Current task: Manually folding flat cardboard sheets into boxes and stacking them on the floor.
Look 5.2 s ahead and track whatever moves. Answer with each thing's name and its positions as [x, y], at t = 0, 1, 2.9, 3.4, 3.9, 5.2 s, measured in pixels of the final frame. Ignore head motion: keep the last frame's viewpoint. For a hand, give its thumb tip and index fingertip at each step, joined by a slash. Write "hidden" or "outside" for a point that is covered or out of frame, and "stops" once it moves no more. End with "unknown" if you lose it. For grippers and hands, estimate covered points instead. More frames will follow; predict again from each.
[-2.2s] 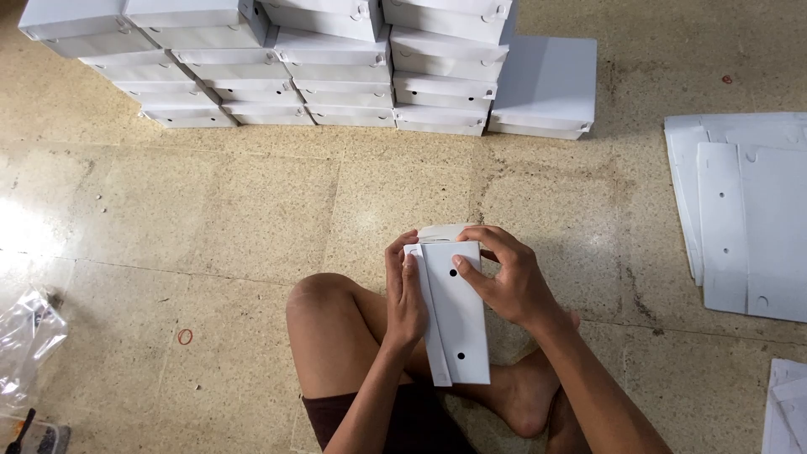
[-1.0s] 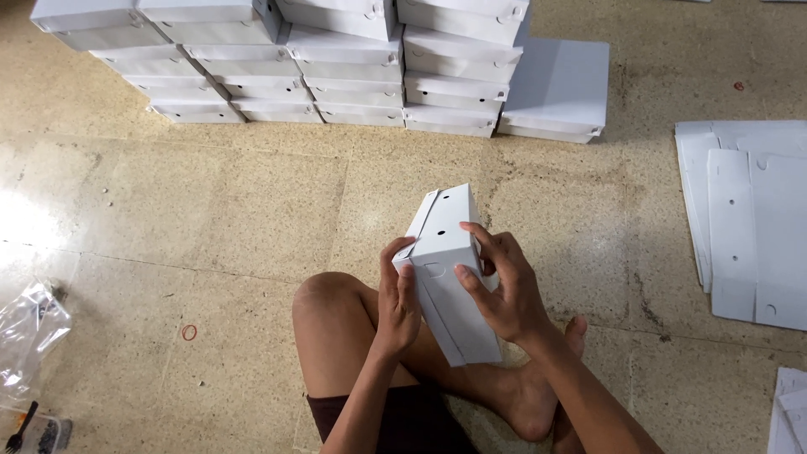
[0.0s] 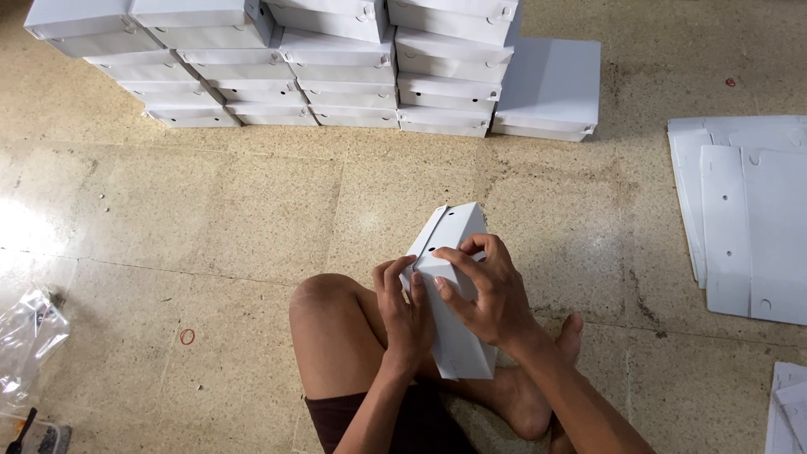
white lidded cardboard box: [450, 288] [606, 157] [575, 61] stops
cardboard box base sheet with holes: [764, 232] [764, 232] [801, 241] outside outside [558, 272]
left hand: [416, 275]/[413, 257] [455, 268]/[434, 247] unknown
right hand: [437, 283]/[436, 257] [673, 170]/[687, 154] [735, 270]/[734, 267] outside outside [677, 313]/[679, 307]

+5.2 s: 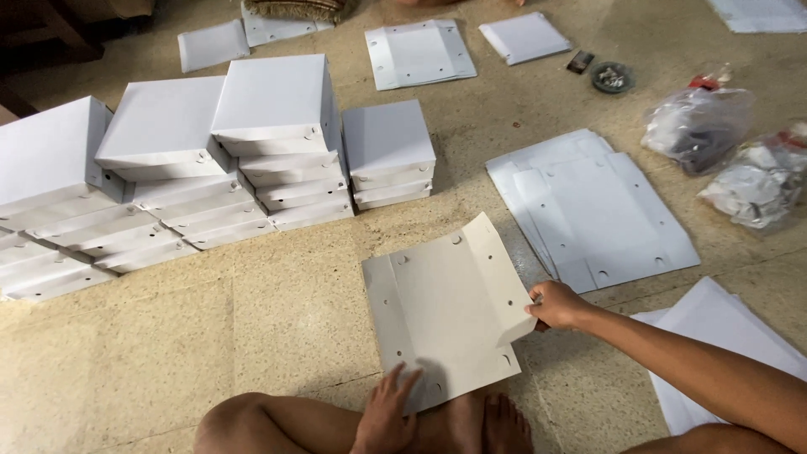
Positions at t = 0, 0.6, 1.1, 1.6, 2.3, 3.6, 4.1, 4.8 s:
cardboard box base sheet with holes: [444, 313] [450, 308] [456, 307] [442, 315] [428, 319] [420, 334] [411, 330] [399, 323]
left hand: [407, 416]/[417, 371] [399, 418]/[399, 375] [396, 405]/[399, 374] [395, 370]/[377, 359] [447, 416]/[429, 358] [468, 405]/[467, 399] [458, 361]/[464, 348] [445, 355]/[456, 344]
right hand: [531, 311]/[533, 306] [539, 310]/[543, 290] [541, 315]/[539, 306] [526, 316]/[527, 311] [508, 353]/[492, 309] [467, 329]/[464, 274] [468, 383]/[452, 306] [472, 350]/[465, 328]

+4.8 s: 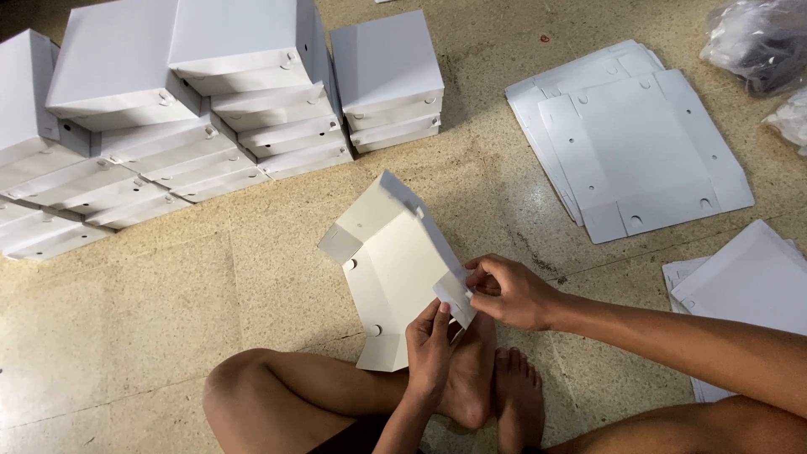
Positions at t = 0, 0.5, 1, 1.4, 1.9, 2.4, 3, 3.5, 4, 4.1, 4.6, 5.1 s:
cardboard box base sheet with holes: [395, 271] [396, 270] [394, 272] [392, 273] [389, 272] [416, 280] [432, 326] [430, 315] stops
left hand: [445, 307]/[457, 294] [443, 303]/[457, 292] [448, 303]/[459, 289] [457, 310]/[456, 289] [453, 305]/[452, 288] [480, 347]/[481, 318] [426, 257]/[431, 262] [448, 293]/[451, 279] [461, 293]/[455, 275] [460, 293]/[454, 278] [439, 292]/[453, 292] [441, 282]/[445, 277]
right hand: [474, 302]/[469, 277] [469, 309]/[483, 309] [468, 311]/[486, 309] [469, 311]/[490, 310] [463, 307]/[464, 304] [463, 285]/[470, 263] [447, 304]/[436, 247] [462, 285]/[459, 280] [460, 285]/[463, 275] [461, 285]/[465, 285] [460, 293]/[460, 282] [460, 291]/[464, 285]

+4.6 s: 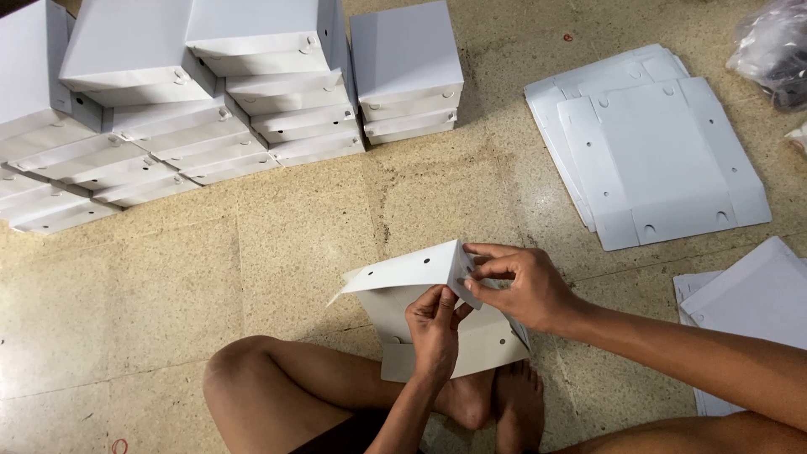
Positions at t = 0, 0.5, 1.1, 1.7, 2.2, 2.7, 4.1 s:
cardboard box base sheet with holes: [439, 314] [437, 311] [405, 293] [436, 288] [421, 337] [420, 367] [413, 302]
left hand: [450, 290]/[464, 291] [452, 280]/[456, 274] [481, 325]/[492, 314] [321, 289]/[298, 256] [320, 302]/[361, 295] [335, 278]/[350, 296] [463, 327]/[469, 300]
right hand: [473, 293]/[472, 281] [473, 291]/[477, 285] [486, 259]/[484, 224] [517, 266]/[501, 222] [475, 261]/[454, 249] [470, 285]/[459, 282] [475, 309]/[483, 312]

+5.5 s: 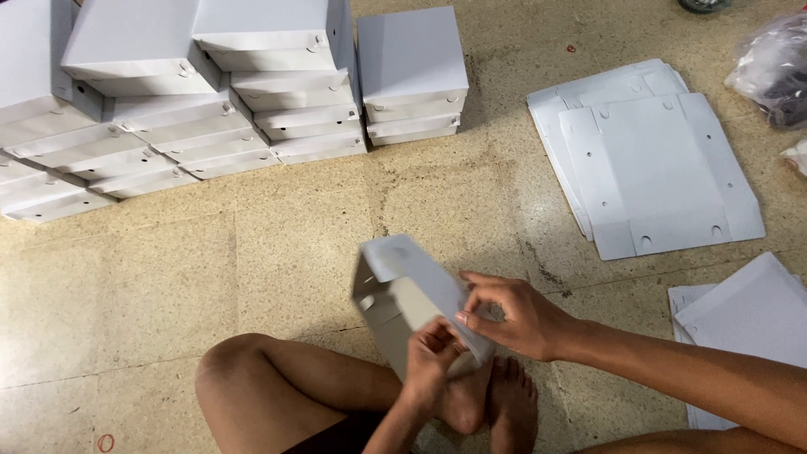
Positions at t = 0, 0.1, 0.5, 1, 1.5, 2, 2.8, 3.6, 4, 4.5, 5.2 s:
cardboard box base sheet with holes: [420, 305] [445, 312] [444, 334] [425, 321] [423, 321] [418, 318] [417, 316] [400, 279] [370, 259] [325, 241] [325, 241]
left hand: [469, 346]/[466, 333] [486, 376]/[491, 361] [423, 295]/[427, 275] [447, 311]/[452, 308] [445, 311]/[451, 303] [456, 315]/[451, 307] [439, 310]/[444, 307] [476, 322]/[460, 290] [402, 308]/[410, 307] [375, 274]/[376, 280] [724, 333]/[758, 323]
right hand: [461, 329]/[478, 329] [463, 319]/[465, 266] [460, 330]/[452, 261] [459, 308]/[460, 298] [462, 308]/[470, 300] [462, 319]/[481, 314] [467, 325]/[448, 316] [463, 319]/[455, 269] [495, 336]/[500, 309] [711, 323]/[715, 304] [739, 370]/[771, 349]

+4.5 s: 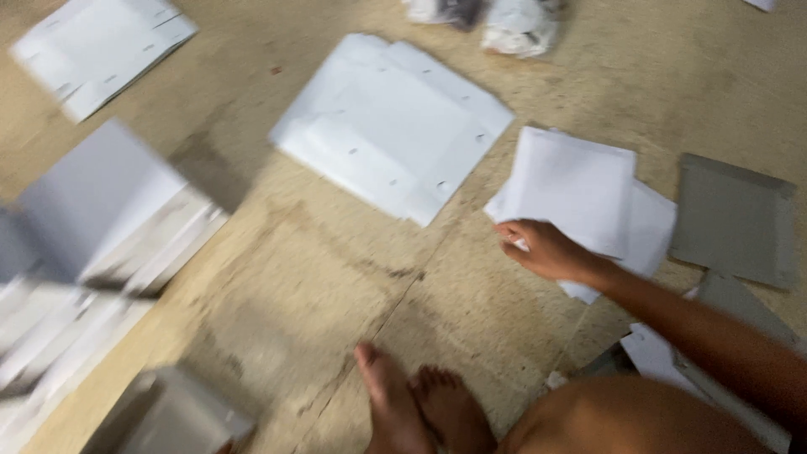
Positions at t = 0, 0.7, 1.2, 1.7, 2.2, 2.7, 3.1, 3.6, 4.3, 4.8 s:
square cardboard lid sheet: [574, 189] [574, 189] [570, 199] [574, 194] [608, 187] [576, 169] [341, 361] [339, 366] [329, 371] [319, 374]
left hand: [269, 414]/[274, 419] [531, 233]/[543, 208] [513, 233]/[531, 228] [521, 243]/[514, 209] [512, 252]/[531, 224] [459, 270]/[453, 256] [295, 447]/[299, 433] [404, 418]/[371, 392] [392, 402]/[373, 388] [391, 402]/[374, 382]
right hand: [505, 250]/[500, 229] [562, 246]/[564, 217] [566, 241]/[566, 219] [572, 232]/[574, 221] [632, 182]/[635, 178] [679, 192]/[675, 190] [416, 332]/[404, 340] [412, 369]/[409, 375] [399, 386]/[392, 373] [391, 395]/[384, 381]

